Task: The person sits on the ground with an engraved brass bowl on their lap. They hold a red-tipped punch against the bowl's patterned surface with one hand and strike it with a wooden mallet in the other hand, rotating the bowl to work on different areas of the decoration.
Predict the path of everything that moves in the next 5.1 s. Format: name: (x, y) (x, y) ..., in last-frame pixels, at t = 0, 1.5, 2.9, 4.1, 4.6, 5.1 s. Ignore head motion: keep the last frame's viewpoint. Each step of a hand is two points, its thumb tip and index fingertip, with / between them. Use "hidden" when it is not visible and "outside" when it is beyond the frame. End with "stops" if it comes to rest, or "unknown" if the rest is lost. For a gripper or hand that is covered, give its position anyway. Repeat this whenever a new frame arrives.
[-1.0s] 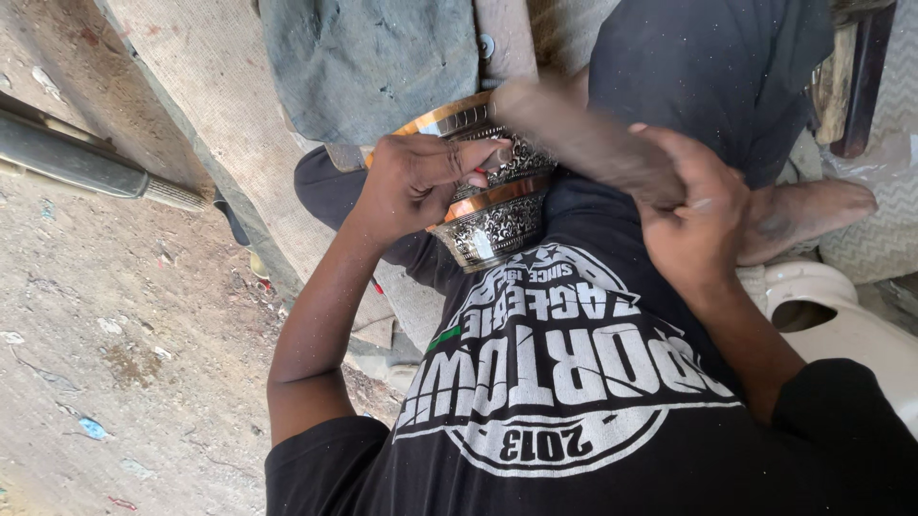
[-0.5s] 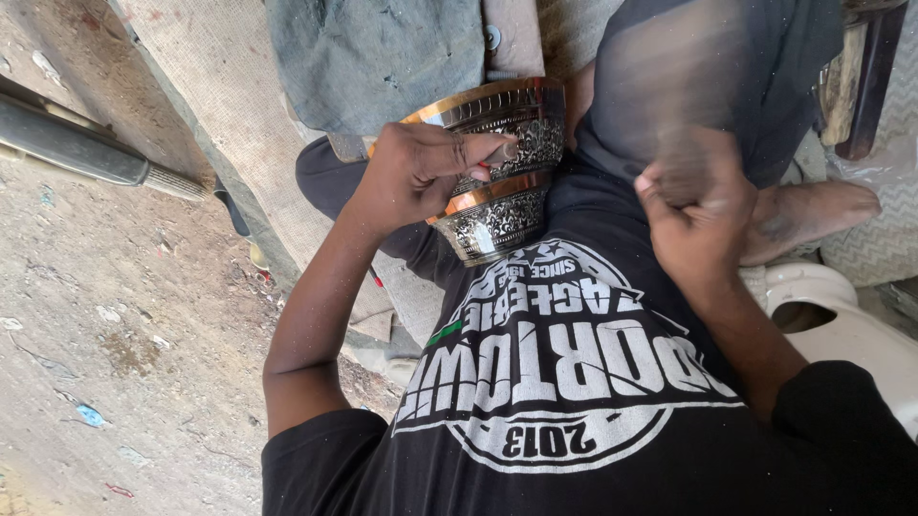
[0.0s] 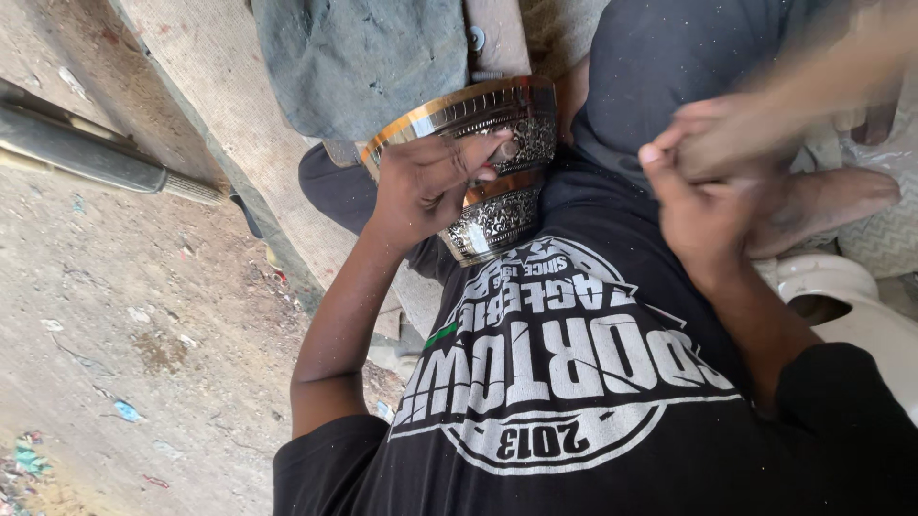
wooden mallet: (796, 97) (704, 78) (656, 25) (508, 69) (613, 30) (642, 19)
red-tipped metal punch: (499, 152) (488, 153) (465, 138) stops
left hand: (484, 168)/(504, 129) (484, 173)/(490, 131) (465, 157)/(460, 115) stops
right hand: (653, 155)/(669, 115) (645, 155)/(639, 126) (668, 67)/(659, 31) (602, 85)/(596, 41) (611, 84)/(595, 70) (616, 65)/(619, 43)

